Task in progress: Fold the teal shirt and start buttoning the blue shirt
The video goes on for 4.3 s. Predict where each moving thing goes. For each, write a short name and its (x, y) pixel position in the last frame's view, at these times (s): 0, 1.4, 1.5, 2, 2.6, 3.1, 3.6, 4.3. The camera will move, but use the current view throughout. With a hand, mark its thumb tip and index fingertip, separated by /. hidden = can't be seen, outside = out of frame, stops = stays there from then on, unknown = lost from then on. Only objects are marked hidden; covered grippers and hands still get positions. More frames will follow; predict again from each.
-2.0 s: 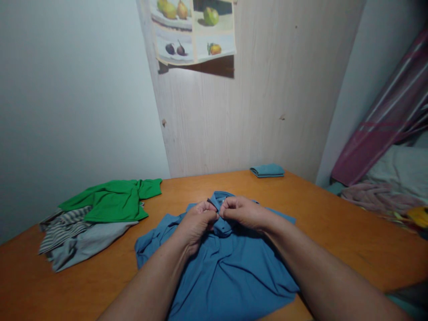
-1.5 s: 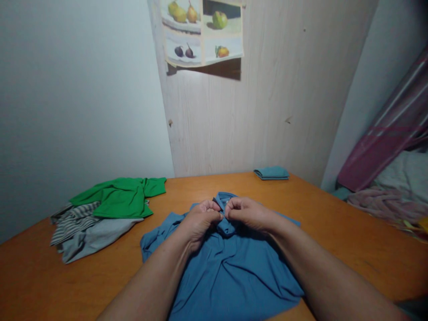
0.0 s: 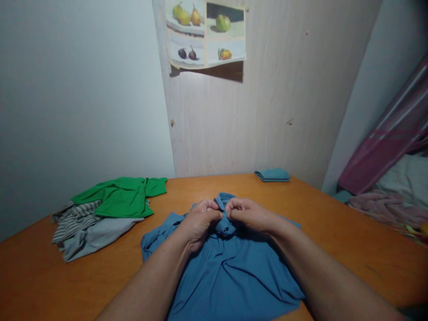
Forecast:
left hand: (223, 217)/(217, 210) (217, 211)/(210, 215) (216, 212)/(209, 218) (221, 210)/(217, 214) (226, 220)/(220, 217) (226, 216)/(222, 220) (229, 218)/(224, 225) (229, 223)/(227, 225)
right hand: (229, 217)/(229, 216) (235, 210)/(233, 212) (233, 219)/(229, 220) (234, 216)/(228, 220) (227, 215)/(225, 217) (225, 213)/(227, 211) (230, 216)/(228, 218) (230, 216)/(232, 216)

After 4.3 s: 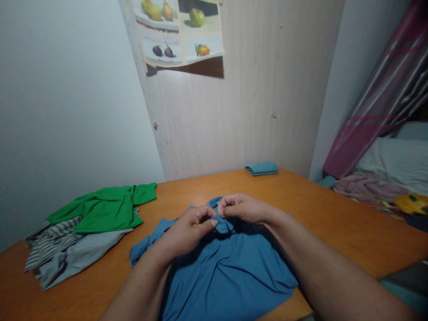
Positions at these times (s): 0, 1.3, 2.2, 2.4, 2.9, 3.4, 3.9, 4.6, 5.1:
left hand: (220, 223)/(219, 226) (208, 209)/(202, 206) (214, 210)/(211, 215) (211, 207)/(208, 214) (209, 210)/(203, 205) (213, 212)/(208, 206) (215, 214)/(208, 207) (216, 215)/(219, 212) (215, 216)/(219, 218)
right hand: (220, 216)/(222, 216) (219, 213)/(220, 211) (222, 200)/(222, 200) (221, 206)/(220, 202) (222, 213)/(220, 214) (220, 211)/(218, 212) (214, 212)/(218, 215) (218, 208)/(222, 213) (219, 213)/(220, 217)

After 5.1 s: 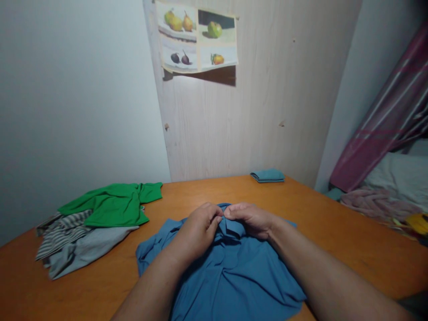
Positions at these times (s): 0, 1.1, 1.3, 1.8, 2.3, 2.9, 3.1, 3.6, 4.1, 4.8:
left hand: (222, 220)/(227, 222) (221, 221)/(225, 221) (220, 220)/(223, 224) (220, 221)/(223, 221) (225, 227)/(226, 222) (221, 226)/(222, 229) (220, 228)/(220, 230) (223, 227)/(220, 229) (222, 225)/(221, 220) (217, 211)/(213, 213)
right hand: (227, 217)/(228, 221) (227, 219)/(228, 223) (226, 222)/(228, 225) (225, 223)/(226, 223) (228, 221)/(230, 224) (225, 229)/(229, 229) (225, 226)/(230, 229) (224, 224)/(231, 227) (227, 222)/(228, 225) (224, 217)/(228, 214)

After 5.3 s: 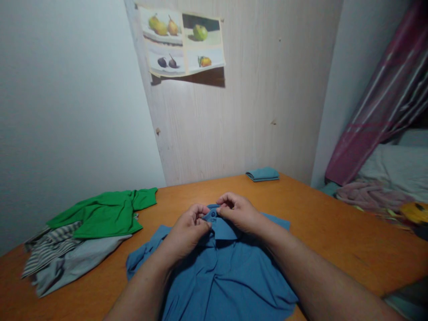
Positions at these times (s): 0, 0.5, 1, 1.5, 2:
left hand: (213, 225)/(211, 215) (214, 222)/(206, 227) (217, 224)/(211, 229) (213, 231)/(209, 231) (212, 219)/(206, 226)
right hand: (217, 211)/(218, 207) (216, 218)/(218, 220) stops

